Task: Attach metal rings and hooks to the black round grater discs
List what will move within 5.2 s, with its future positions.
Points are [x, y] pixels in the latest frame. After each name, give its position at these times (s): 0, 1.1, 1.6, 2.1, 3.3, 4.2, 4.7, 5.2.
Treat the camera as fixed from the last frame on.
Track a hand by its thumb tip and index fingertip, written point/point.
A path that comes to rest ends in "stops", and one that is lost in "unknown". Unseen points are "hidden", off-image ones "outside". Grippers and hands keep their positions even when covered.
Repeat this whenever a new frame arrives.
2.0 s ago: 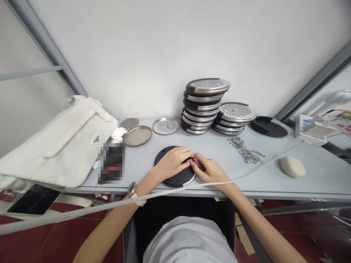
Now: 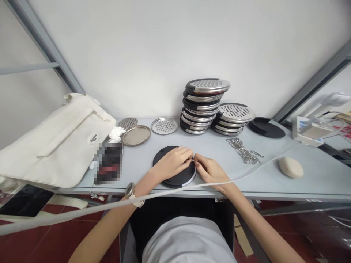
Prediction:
left hand: [192, 161]/[190, 163] [192, 160]/[191, 161] [191, 159]/[193, 157] [192, 159]/[194, 156] [192, 160]/[192, 159] stops
right hand: [195, 163]/[198, 168] [194, 159]/[195, 166] [193, 158]/[193, 163] [195, 158]/[194, 161] [195, 157]/[196, 161] [194, 159]/[197, 163] stops

